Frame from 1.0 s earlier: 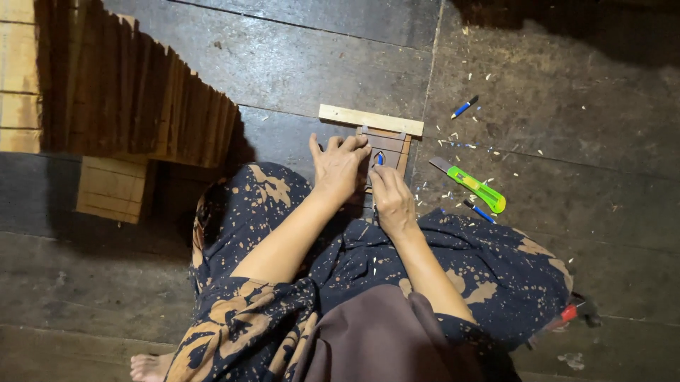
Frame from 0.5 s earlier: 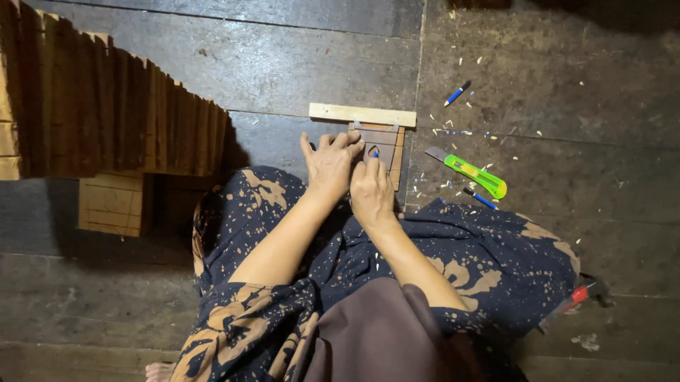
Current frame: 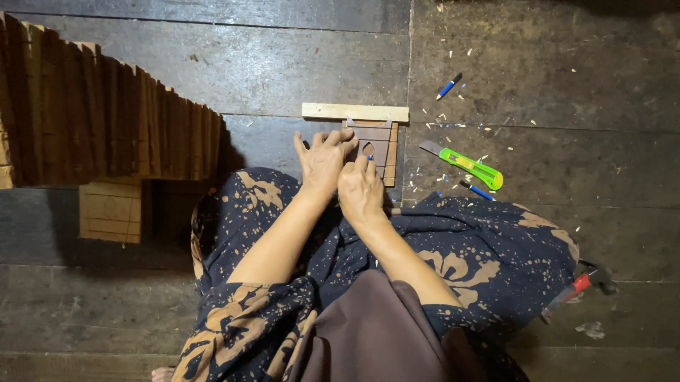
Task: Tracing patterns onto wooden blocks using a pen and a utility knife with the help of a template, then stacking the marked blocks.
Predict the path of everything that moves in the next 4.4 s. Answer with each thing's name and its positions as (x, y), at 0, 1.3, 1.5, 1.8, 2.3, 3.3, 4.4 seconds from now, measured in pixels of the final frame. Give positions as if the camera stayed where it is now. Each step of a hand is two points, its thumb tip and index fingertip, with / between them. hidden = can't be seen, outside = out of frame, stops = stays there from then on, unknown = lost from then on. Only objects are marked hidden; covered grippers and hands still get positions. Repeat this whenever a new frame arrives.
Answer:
blue pencil with black end: (371, 158) (380, 133) (386, 135) (395, 146) (413, 166) (384, 140) (414, 177)
brown template with cutout: (369, 147) (369, 147) (369, 147) (369, 147) (369, 147) (352, 154) (416, 163)
left hand: (349, 156)/(356, 144) (349, 179)/(352, 148) (349, 179)/(352, 148) (349, 177)/(352, 147) (348, 176)/(352, 146) (348, 182)/(350, 152) (380, 172)/(337, 131)
right hand: (356, 169)/(353, 175) (373, 144)/(371, 147) (375, 144)/(375, 144) (372, 148)/(371, 147) (399, 160)/(399, 153) (384, 141)/(371, 131) (405, 192)/(419, 178)

